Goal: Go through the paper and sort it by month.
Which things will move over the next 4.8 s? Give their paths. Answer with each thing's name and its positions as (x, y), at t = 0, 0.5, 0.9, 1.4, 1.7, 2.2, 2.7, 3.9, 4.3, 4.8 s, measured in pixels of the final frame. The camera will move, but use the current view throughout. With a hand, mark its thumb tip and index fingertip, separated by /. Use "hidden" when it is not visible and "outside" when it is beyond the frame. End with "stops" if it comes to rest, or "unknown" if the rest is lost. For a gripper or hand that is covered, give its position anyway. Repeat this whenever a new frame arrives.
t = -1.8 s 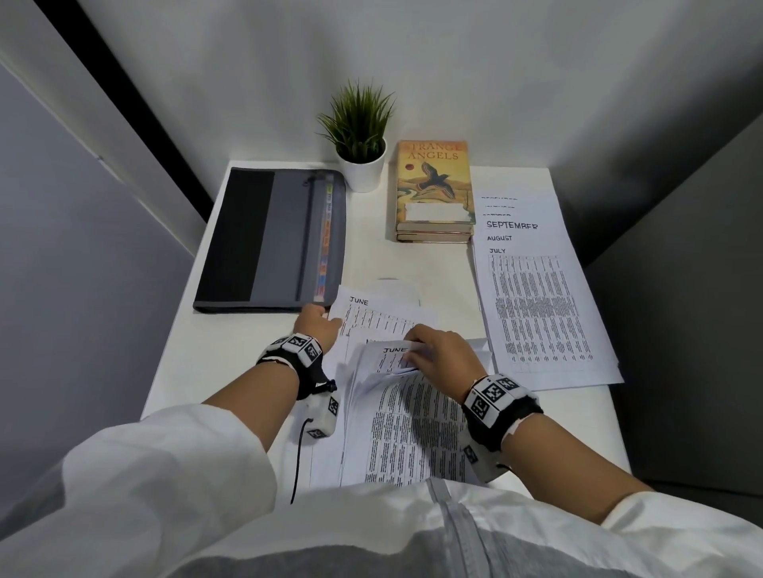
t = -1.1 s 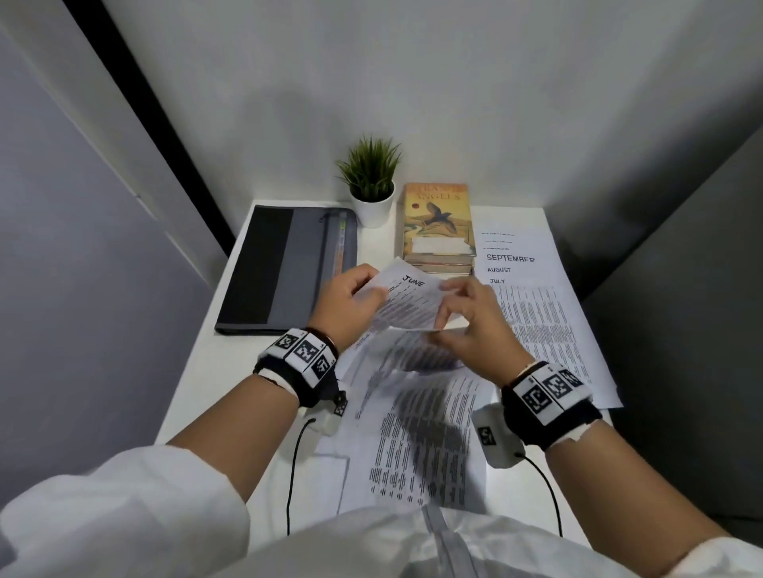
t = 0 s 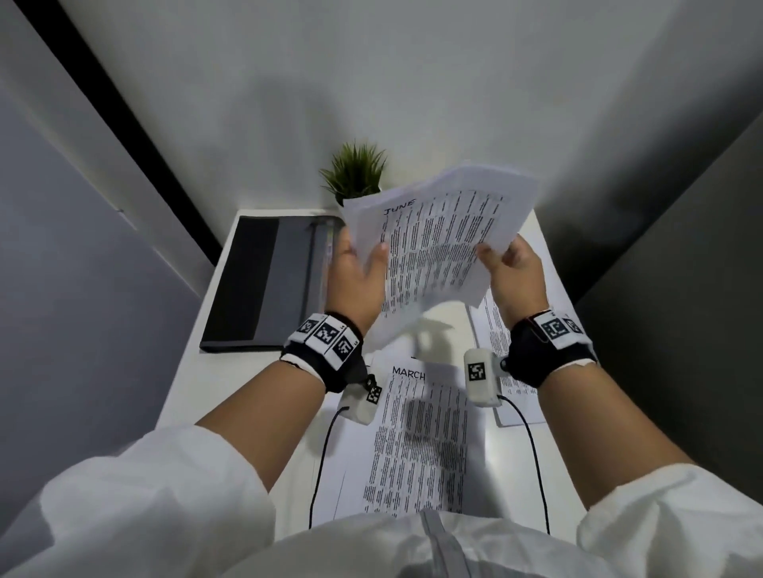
printed sheets headed JUNE: (432, 253) (430, 276) (454, 234) (527, 345) (535, 358) stops
printed sheets headed MAY: hidden hidden hidden hidden hidden hidden hidden (395, 397) (397, 404) (403, 413)
paper stack with MARCH top sheet: (415, 443) (415, 443) (415, 443) (415, 443) (415, 443) (415, 443) (414, 465) (415, 465) (417, 469) (416, 471)
left hand: (383, 239)/(368, 223) (374, 277)/(371, 268) (393, 239)/(386, 230) (391, 390)/(401, 353) (390, 391)/(397, 352) (388, 392)/(392, 366) (372, 382)/(380, 365) (377, 380)/(374, 382) (378, 389)/(376, 392) (377, 378)/(373, 375)
right hand: (480, 245)/(478, 232) (464, 294)/(456, 278) (509, 246)/(508, 246) (584, 352)/(584, 352) (590, 367)/(595, 370) (577, 359)/(594, 350) (413, 386)/(413, 376) (421, 391)/(420, 390) (421, 378)/(421, 384) (417, 386)/(427, 403)

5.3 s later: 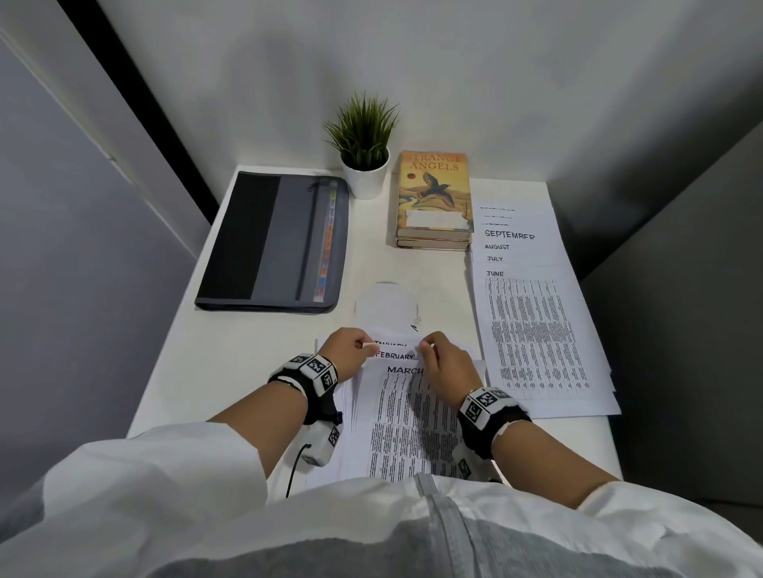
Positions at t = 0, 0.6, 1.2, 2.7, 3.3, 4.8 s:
left hand: (376, 344)/(371, 352) (380, 345)/(375, 352) (385, 348)/(376, 351) (386, 371)/(382, 353) (382, 353)/(381, 358) (376, 341)/(375, 345)
right hand: (421, 343)/(422, 352) (420, 372)/(424, 375) (423, 359)/(427, 373) (422, 364)/(425, 373) (427, 348)/(420, 346) (429, 352)/(424, 358)

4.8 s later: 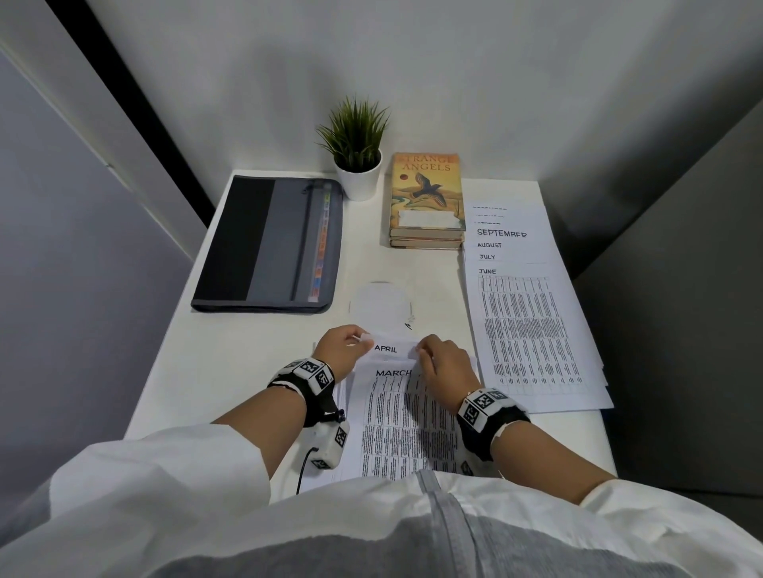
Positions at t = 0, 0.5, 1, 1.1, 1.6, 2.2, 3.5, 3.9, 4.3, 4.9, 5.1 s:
left hand: (369, 339)/(368, 343) (376, 342)/(375, 348) (373, 340)/(371, 339) (365, 348)/(363, 340) (369, 348)/(363, 358) (378, 350)/(367, 361) (375, 352)/(365, 361) (374, 351)/(369, 359) (370, 354)/(364, 362) (375, 347)/(378, 355) (380, 332)/(377, 362)
right hand: (422, 349)/(417, 355) (423, 354)/(414, 342) (422, 360)/(423, 360) (419, 360)/(417, 359) (410, 361)/(420, 364) (418, 368)/(421, 361) (418, 376)/(423, 371) (421, 374)/(423, 369) (419, 348)/(419, 371) (411, 350)/(422, 353) (417, 371)/(424, 366)

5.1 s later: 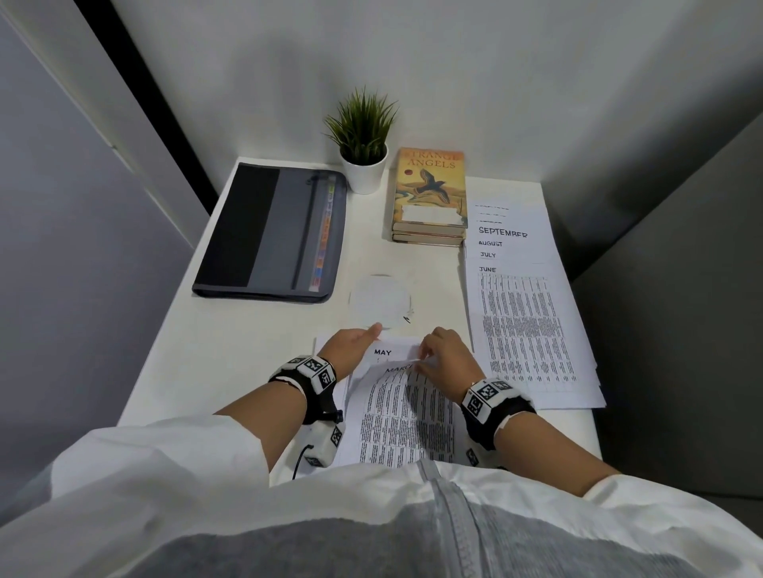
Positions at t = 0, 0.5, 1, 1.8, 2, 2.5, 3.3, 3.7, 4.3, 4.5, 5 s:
printed sheets headed MAY: (389, 361) (390, 368) (392, 374) (395, 379) (391, 376) (388, 372) (382, 378) (384, 377) (377, 367) (375, 363) (369, 357)
paper stack with MARCH top sheet: (405, 427) (405, 426) (405, 431) (405, 432) (405, 433) (398, 433) (389, 434) (386, 445) (382, 433) (383, 431) (378, 425)
left hand: (379, 323)/(375, 353) (379, 323)/(374, 347) (380, 348)/(365, 357) (374, 345)/(357, 354) (370, 339)/(362, 354) (375, 348)/(368, 353) (372, 346)/(372, 346) (390, 351)/(374, 345) (357, 326)/(352, 331) (349, 334)/(333, 324) (355, 335)/(348, 344)
right hand: (414, 363)/(421, 359) (419, 356)/(417, 343) (417, 363)/(410, 350) (412, 373)/(416, 366) (410, 382)/(419, 382) (408, 367)/(405, 361) (411, 366)/(408, 367) (395, 382)/(393, 381) (401, 359)/(403, 358) (403, 361)/(400, 354) (391, 353)/(390, 343)

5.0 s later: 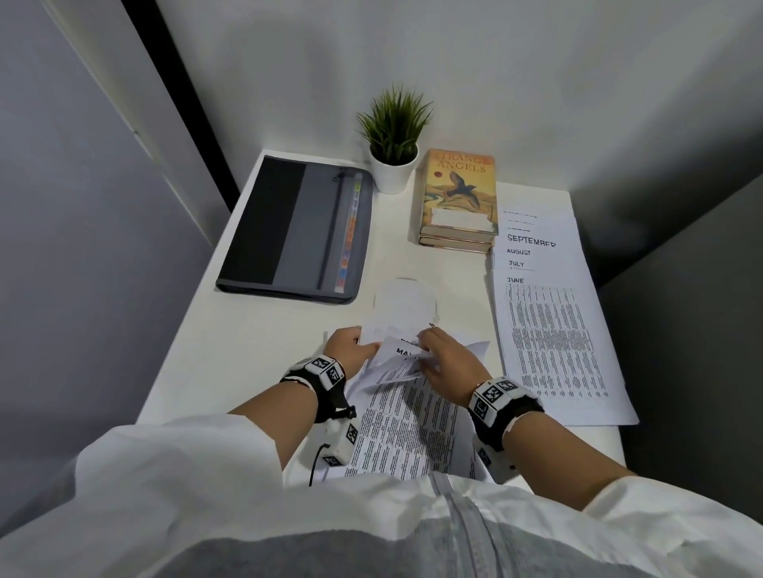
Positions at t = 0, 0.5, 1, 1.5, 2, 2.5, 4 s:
printed sheets headed MAY: (397, 364) (398, 369) (401, 374) (400, 369) (393, 364) (405, 356) (476, 224)
paper stack with MARCH top sheet: (404, 434) (403, 433) (402, 435) (403, 433) (403, 431) (406, 443) (422, 382)
left hand: (383, 340)/(374, 349) (381, 337)/(373, 344) (384, 341)/(382, 338) (384, 344)/(380, 337) (382, 339)/(377, 341) (390, 326)/(372, 337) (428, 211)/(419, 194)
right hand: (420, 361)/(419, 350) (418, 372)/(416, 355) (420, 384)/(416, 359) (416, 379)/(414, 359) (417, 365)/(416, 362) (416, 354)/(429, 347) (501, 237)/(500, 225)

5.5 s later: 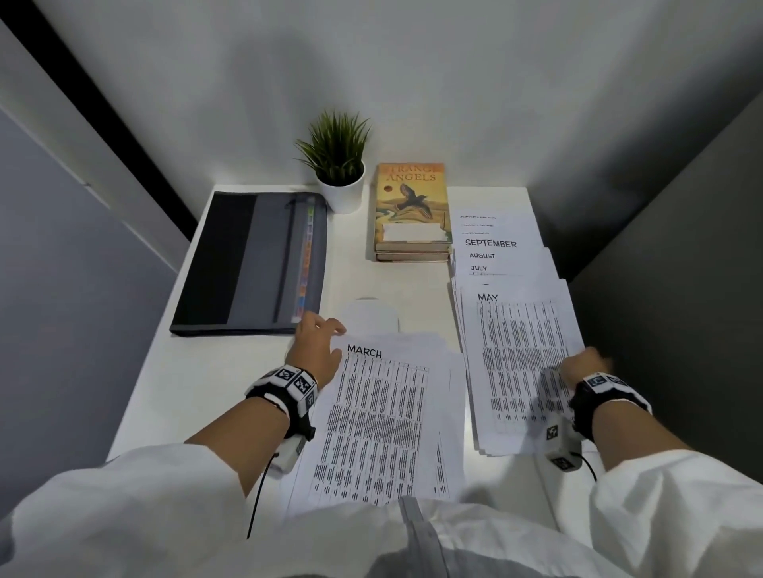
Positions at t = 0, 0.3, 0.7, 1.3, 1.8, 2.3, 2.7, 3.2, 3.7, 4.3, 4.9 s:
paper stack with MARCH top sheet: (376, 427) (375, 431) (373, 450) (367, 452) (368, 452) (371, 456) stops
left hand: (336, 349)/(340, 333) (338, 351)/(341, 336) (342, 357)/(341, 356) (334, 351)/(330, 341) (350, 357)/(327, 365) (348, 361)/(325, 369) (359, 361)/(334, 375) (356, 363)/(337, 377) (361, 348)/(356, 363) (363, 355)/(362, 356) (355, 363)/(351, 367)
right hand: (572, 366)/(581, 364) (569, 373)/(584, 367) (458, 339)/(467, 330) (409, 386)/(394, 388) (380, 360)/(377, 353) (388, 365)/(390, 373) (384, 374)/(386, 371) (381, 367)/(386, 375) (386, 392)/(392, 378) (377, 398)/(380, 388) (376, 403)/(379, 394)

